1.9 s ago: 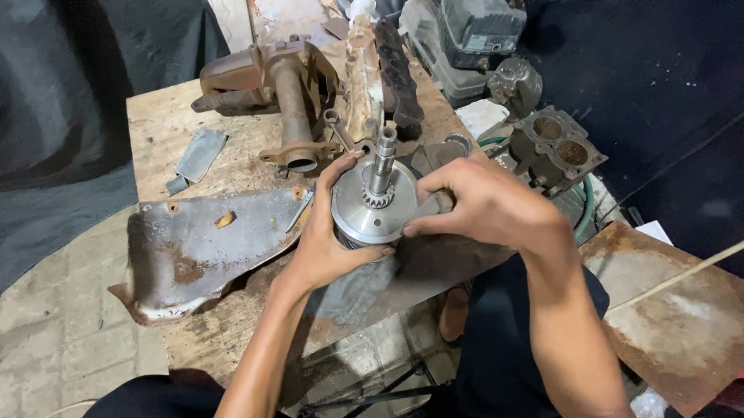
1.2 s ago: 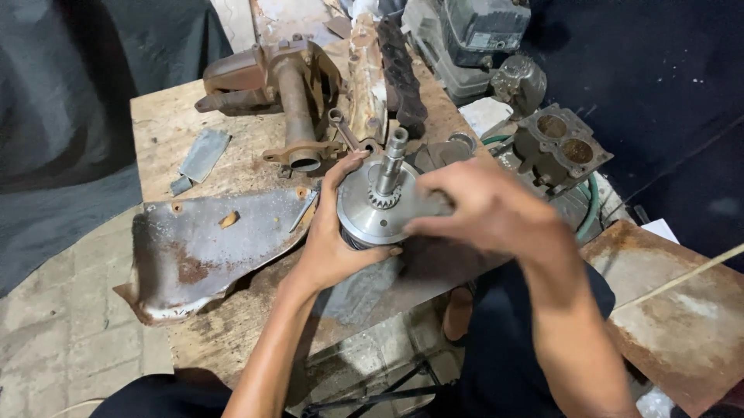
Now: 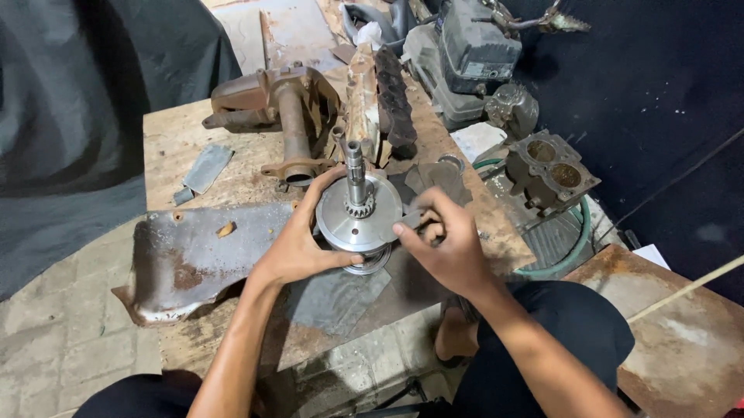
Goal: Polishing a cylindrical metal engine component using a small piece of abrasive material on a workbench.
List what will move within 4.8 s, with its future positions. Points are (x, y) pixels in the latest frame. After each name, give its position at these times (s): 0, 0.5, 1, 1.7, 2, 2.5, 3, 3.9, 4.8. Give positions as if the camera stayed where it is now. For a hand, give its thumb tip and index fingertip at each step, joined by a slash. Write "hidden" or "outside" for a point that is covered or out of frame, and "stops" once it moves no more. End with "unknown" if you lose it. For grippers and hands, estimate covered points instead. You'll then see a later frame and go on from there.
small gray piece of sandpaper: (413, 218) (398, 232) (400, 228) (399, 232) (400, 236) (412, 226) (411, 231) (397, 242) (401, 237)
right hand: (401, 227)/(412, 217) (391, 241)/(380, 237) (392, 243)/(386, 243) (388, 263)/(384, 246) (387, 261)/(381, 243) (399, 249)/(393, 234) (396, 252)/(393, 242) (385, 273)/(375, 250) (387, 262)/(394, 252)

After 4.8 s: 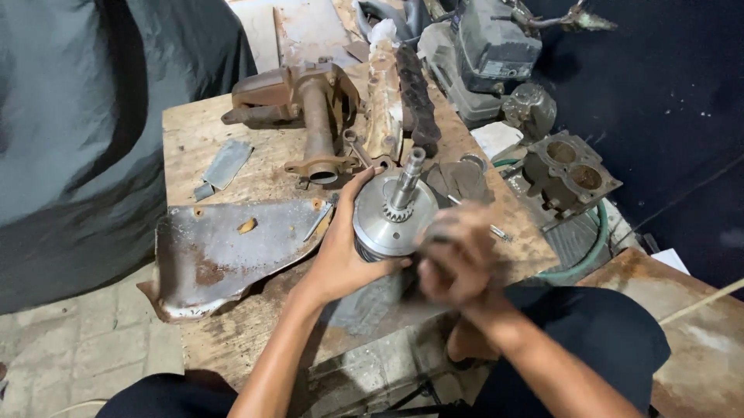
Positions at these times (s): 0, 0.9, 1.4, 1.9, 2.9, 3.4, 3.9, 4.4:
small gray piece of sandpaper: (432, 238) (447, 225) (440, 235) (446, 210) (439, 208) (436, 209) (430, 213) (438, 212)
right hand: (419, 264)/(424, 253) (433, 247)/(428, 232) (425, 251)/(423, 243) (448, 219)/(436, 219) (434, 211)/(412, 192) (414, 231)/(426, 217) (407, 235)/(428, 223) (420, 242)/(418, 175)

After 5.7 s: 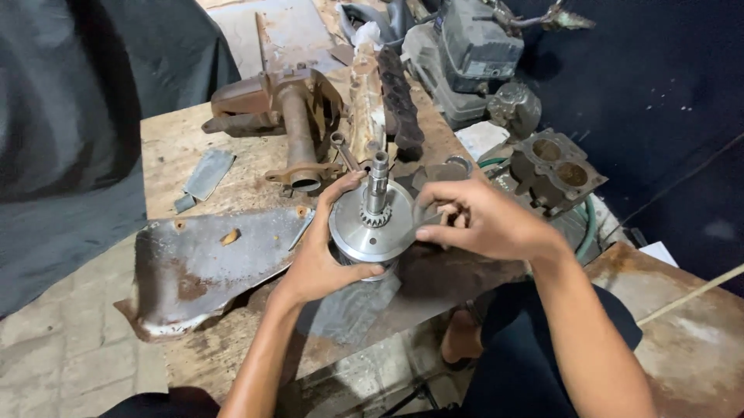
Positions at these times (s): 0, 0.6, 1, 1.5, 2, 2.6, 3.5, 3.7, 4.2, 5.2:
small gray piece of sandpaper: (428, 216) (418, 223) (421, 223) (424, 217) (406, 231) (426, 211) (415, 228) (430, 215) (408, 231) (405, 229)
right hand: (421, 225)/(401, 210) (408, 233)/(394, 226) (402, 229)/(394, 228) (412, 231)/(401, 220) (389, 258)/(384, 234) (406, 229)/(418, 228) (395, 258)/(396, 239) (413, 233)/(411, 225) (391, 247)/(383, 236) (391, 254)/(392, 231)

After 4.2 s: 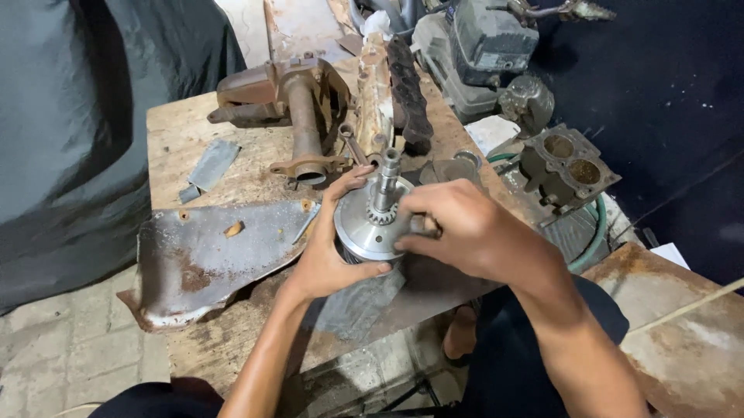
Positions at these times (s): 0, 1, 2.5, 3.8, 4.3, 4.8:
small gray piece of sandpaper: (416, 228) (413, 225) (439, 213) (430, 217) (420, 226) (438, 216)
right hand: (398, 244)/(390, 232) (398, 250)/(399, 227) (420, 228)/(417, 212) (409, 233)/(411, 228) (401, 242)/(400, 239) (421, 241)/(427, 237)

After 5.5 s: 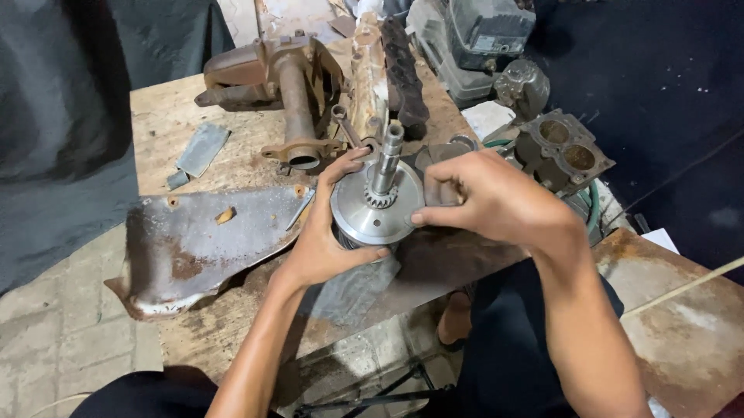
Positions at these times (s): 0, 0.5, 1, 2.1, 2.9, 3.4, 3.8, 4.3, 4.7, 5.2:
small gray piece of sandpaper: (437, 199) (416, 216) (438, 197) (438, 196) (411, 211) (438, 192) (424, 200) (426, 204) (435, 196) (416, 215)
right hand: (413, 212)/(439, 218) (395, 233)/(430, 240) (415, 208)/(462, 216) (425, 225)/(430, 218) (389, 235)/(415, 233) (419, 210)/(437, 213) (407, 218)/(422, 217) (401, 216)/(422, 217) (415, 210)/(440, 214) (393, 233)/(395, 221)

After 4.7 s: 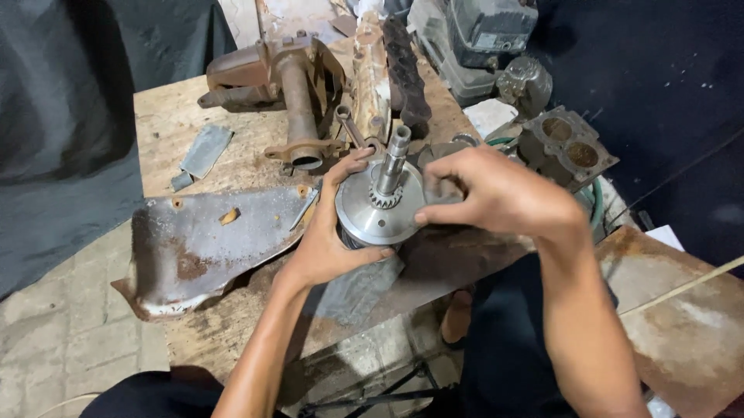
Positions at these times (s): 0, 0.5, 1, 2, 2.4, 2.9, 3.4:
small gray piece of sandpaper: (439, 195) (420, 214) (442, 195) (441, 199) (438, 208) (444, 219) (438, 224)
right hand: (419, 209)/(444, 213) (398, 232)/(399, 220) (414, 207)/(432, 204) (432, 200)/(438, 170) (444, 203)/(427, 198) (429, 223)/(424, 213) (418, 230)/(418, 223)

